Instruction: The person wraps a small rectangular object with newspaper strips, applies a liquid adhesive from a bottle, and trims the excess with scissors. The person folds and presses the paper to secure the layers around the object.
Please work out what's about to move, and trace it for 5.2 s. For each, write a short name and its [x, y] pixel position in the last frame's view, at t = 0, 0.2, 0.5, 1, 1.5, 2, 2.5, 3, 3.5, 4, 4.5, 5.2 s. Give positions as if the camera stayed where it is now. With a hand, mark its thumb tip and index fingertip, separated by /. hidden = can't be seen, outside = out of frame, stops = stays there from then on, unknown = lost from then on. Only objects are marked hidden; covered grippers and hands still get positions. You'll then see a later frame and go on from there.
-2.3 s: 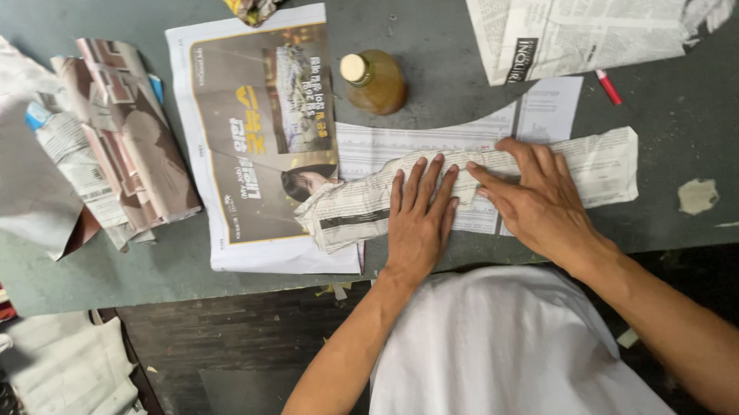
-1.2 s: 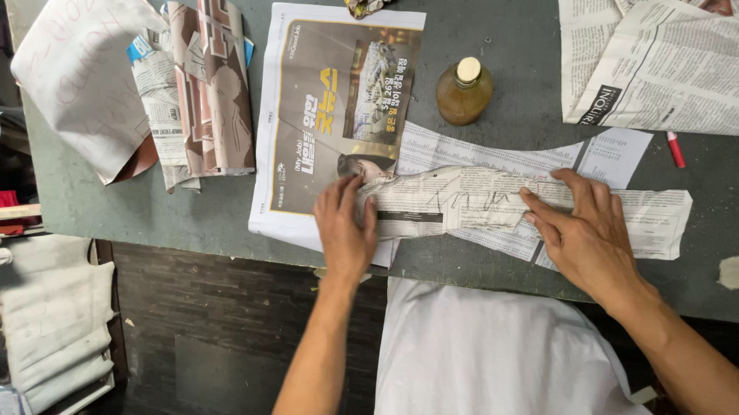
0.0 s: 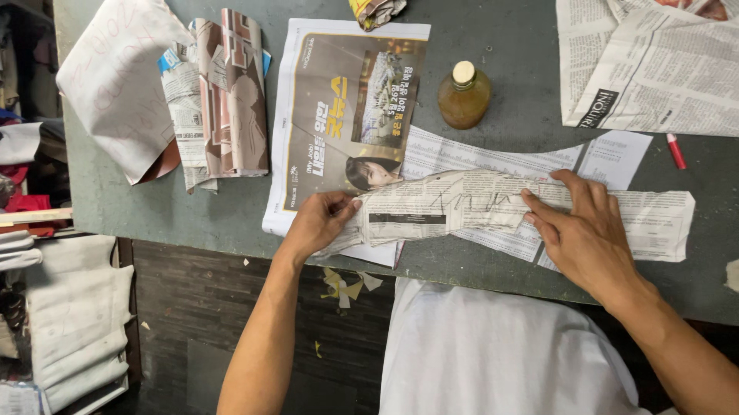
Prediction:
long newspaper pattern strip: [502, 205] [508, 206] [492, 206] [506, 206] [511, 206] [503, 206] [503, 201] [505, 210] [516, 199] [525, 229] [566, 267] [561, 250]
red and black handled scissors: hidden hidden hidden hidden hidden hidden hidden hidden hidden outside [493, 357] [454, 294]
left hand: [358, 205]/[352, 214] [360, 200]/[352, 203] [436, 216]/[447, 192] [512, 216]/[527, 189] [498, 220]/[540, 192] [510, 215]/[527, 186] [375, 215]/[357, 191] [390, 215]/[372, 198] [388, 211]/[382, 208] [417, 257]/[428, 231] [607, 284]/[644, 254] [413, 252]/[418, 216]
right hand: [529, 223]/[524, 199] [531, 224]/[526, 199] [575, 210]/[575, 178] [567, 226]/[567, 194] [573, 219]/[553, 187] [595, 208]/[588, 180] outside outside outside [692, 388]/[714, 359] [487, 410]/[484, 377] [428, 322]/[436, 308]

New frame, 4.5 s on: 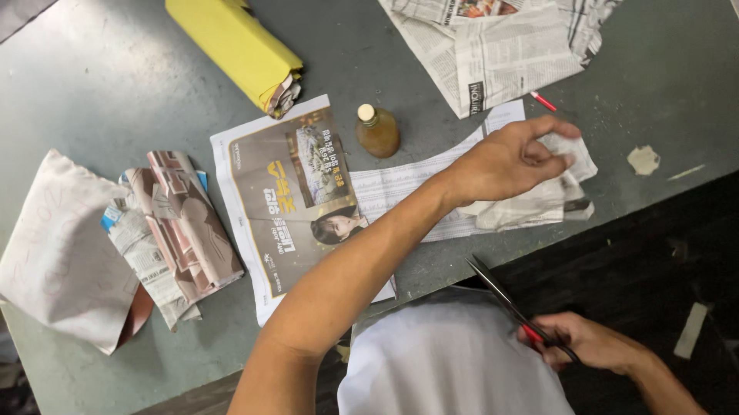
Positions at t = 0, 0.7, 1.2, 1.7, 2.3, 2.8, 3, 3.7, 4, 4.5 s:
long newspaper pattern strip: [531, 196] [521, 185] stops
red and black handled scissors: [517, 314] [457, 272] [455, 250] [446, 221] [461, 334] [392, 295] [389, 288] [381, 242] [380, 227] [562, 242]
newspaper sheet with Korean advertisement: [298, 207] [298, 207] [298, 207] [298, 207] [312, 205] [324, 203] [327, 208] [319, 207] [312, 207] [280, 181]
left hand: [567, 167]/[577, 140] [408, 242]/[400, 208] [407, 244]/[400, 211] [405, 247]/[399, 216] [283, 280]/[253, 260] [297, 309]/[256, 292] [300, 313]/[260, 295] [293, 309]/[263, 290] [293, 306]/[273, 289] [244, 244]/[228, 215]
right hand: [539, 363]/[520, 338] [449, 307]/[449, 295] [444, 279]/[449, 272] [436, 251]/[442, 245] [478, 377]/[472, 359] [382, 327]/[390, 320] [377, 312]/[388, 310] [372, 273]/[387, 268] [370, 252]/[383, 247] [581, 290]/[571, 259]

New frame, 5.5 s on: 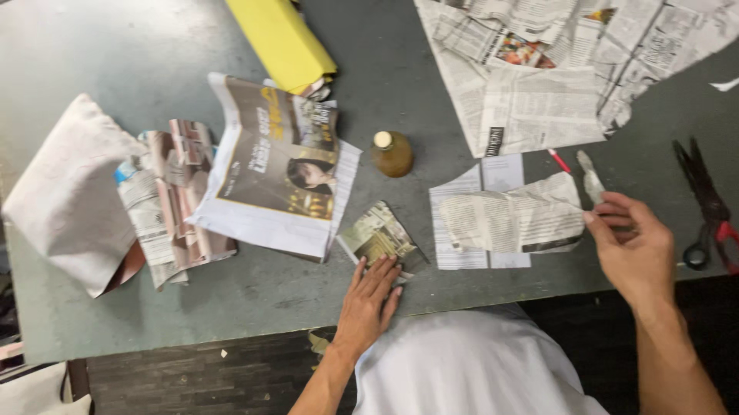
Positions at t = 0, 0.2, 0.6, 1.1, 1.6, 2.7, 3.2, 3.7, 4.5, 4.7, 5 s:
long newspaper pattern strip: [520, 219] [491, 221] [484, 226] [507, 231] [440, 234] [461, 228] [470, 218] [466, 206] stops
small rectangular newspaper piece: [381, 240] [375, 253] [365, 257] [363, 262] [363, 242] [355, 279] [352, 280] [353, 274] [343, 274] stops
glass bottle of amber glue: [390, 153] [390, 153] [390, 153] [390, 153] [390, 153] [390, 153] [390, 153] [369, 160] [320, 223] [316, 249] [313, 261]
small cream bottle stopper: [382, 139] [382, 139] [382, 139] [382, 139] [382, 139] [382, 139] [382, 139] [360, 144] [344, 216] [347, 231] [344, 239]
left hand: [396, 289]/[396, 266] [357, 287]/[357, 266] [335, 289]/[333, 271] [347, 289]/[348, 272] [362, 289]/[362, 272] [346, 298]/[344, 282] [347, 294]/[343, 276] [338, 288]/[332, 269] [316, 256]/[286, 198] [294, 282]/[281, 225] [296, 296]/[281, 243]
right hand: [586, 216]/[602, 193] [468, 219]/[471, 197] [469, 223]/[474, 205] [580, 208]/[586, 207] [350, 294]/[347, 261] [443, 250]/[445, 212] [467, 219]/[472, 188] [353, 167]/[345, 133] [338, 233]/[324, 208] [352, 237]/[342, 219] [346, 245]/[338, 231]

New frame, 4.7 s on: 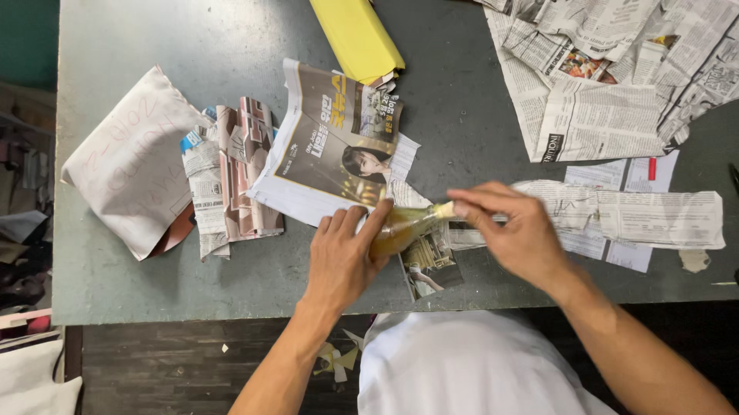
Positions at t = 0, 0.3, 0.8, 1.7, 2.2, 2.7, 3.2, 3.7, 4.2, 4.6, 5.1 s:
glass bottle of amber glue: [398, 229] [391, 242] [352, 250] [353, 261] [378, 261] [377, 259] [377, 259] [378, 262] stops
small cream bottle stopper: [447, 210] [437, 219] [467, 196] [442, 229] [434, 232] [433, 237] [432, 236] [433, 235] [432, 236] [430, 243] [429, 247]
left hand: [382, 256]/[387, 195] [378, 272]/[378, 215] [359, 279]/[340, 220] [354, 290]/[338, 231] [364, 289]/[368, 231] [360, 287]/[370, 231] [362, 289]/[374, 230] [365, 288]/[374, 231] [365, 292]/[374, 233] [368, 291]/[375, 236] [391, 285]/[376, 236]
right hand: [457, 214]/[447, 196] [443, 224]/[436, 210] [479, 203]/[467, 188] [454, 238]/[446, 224] [449, 240]/[440, 222] [441, 246]/[436, 227] [441, 244]/[435, 228] [440, 242]/[434, 226] [438, 245]/[432, 228] [434, 252]/[427, 237] [439, 251]/[432, 237]

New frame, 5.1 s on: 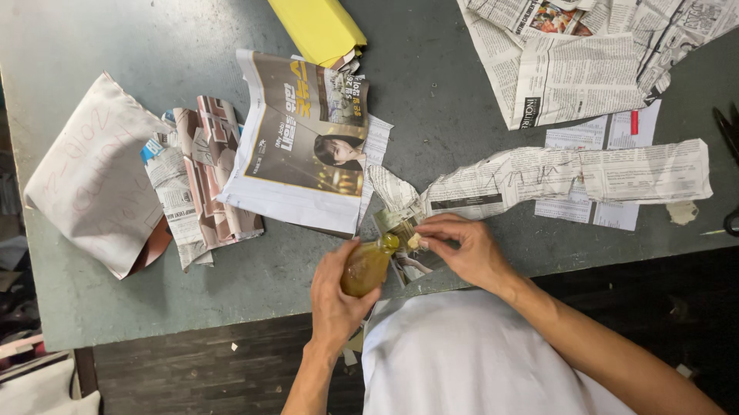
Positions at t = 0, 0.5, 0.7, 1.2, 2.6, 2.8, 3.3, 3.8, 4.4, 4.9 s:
small rectangular newspaper piece: [406, 250] [406, 250] [406, 250] [406, 250] [406, 236] [405, 237] [406, 238] [408, 238] stops
glass bottle of amber glue: [366, 266] [253, 245] [288, 256] [306, 267] [313, 272] stops
small cream bottle stopper: [415, 241] [425, 238] [422, 236] [426, 228] [435, 251] [421, 215] [413, 214] [422, 207] [427, 216] [446, 250]
left hand: [379, 285]/[358, 238] [298, 248]/[216, 236] [317, 252]/[259, 249] [331, 268]/[276, 276] [412, 271]/[387, 235] [414, 273]/[388, 235] [415, 274]/[387, 234] stops
right hand: [426, 244]/[417, 230] [426, 241]/[421, 229] [422, 241]/[417, 229] [420, 239]/[416, 225] [423, 259]/[413, 250] [414, 231]/[406, 221] [405, 229]/[395, 220] [412, 219]/[405, 210] [419, 230]/[411, 220] [438, 255]/[428, 246]

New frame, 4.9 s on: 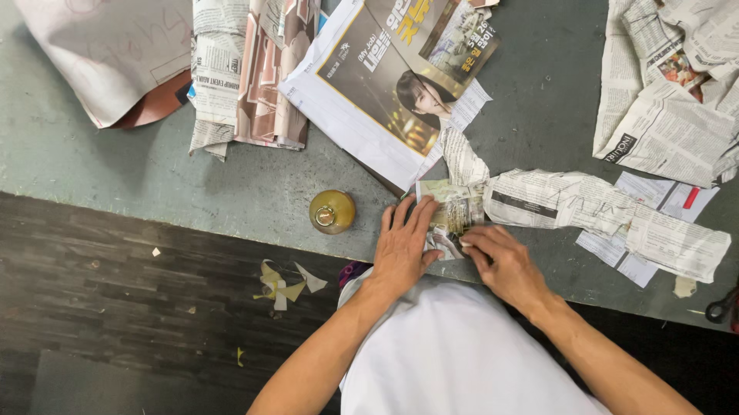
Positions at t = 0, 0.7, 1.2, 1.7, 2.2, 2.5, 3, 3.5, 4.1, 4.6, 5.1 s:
long newspaper pattern strip: [591, 203] [591, 203] [591, 203] [591, 203] [591, 203] [591, 203] [591, 203] [612, 215] [621, 217] [592, 217] [591, 219]
small rectangular newspaper piece: [449, 218] [444, 220] [448, 218] [445, 225] [422, 220] [447, 209] [440, 237] [482, 218] stops
small cream bottle stopper: [464, 242] [453, 212] [476, 217] [455, 217] [352, 209] [325, 209] [314, 200] stops
left hand: [439, 255]/[436, 199] [437, 258]/[431, 198] [439, 257]/[433, 198] [440, 261]/[432, 200] [432, 264]/[423, 210] [426, 249]/[419, 213] [427, 243]/[439, 211] [477, 180]/[494, 173] [483, 194]/[482, 178] [454, 207]/[460, 198] [455, 209]/[462, 200]
right hand: [470, 245]/[464, 233] [457, 221]/[452, 208] [475, 232]/[472, 218] [463, 220]/[459, 207] [358, 224]/[352, 204] [337, 228]/[318, 214] [434, 192]/[413, 171] [514, 197]/[510, 182] [508, 195]/[502, 186] [498, 207]/[480, 201] [490, 211]/[483, 195]

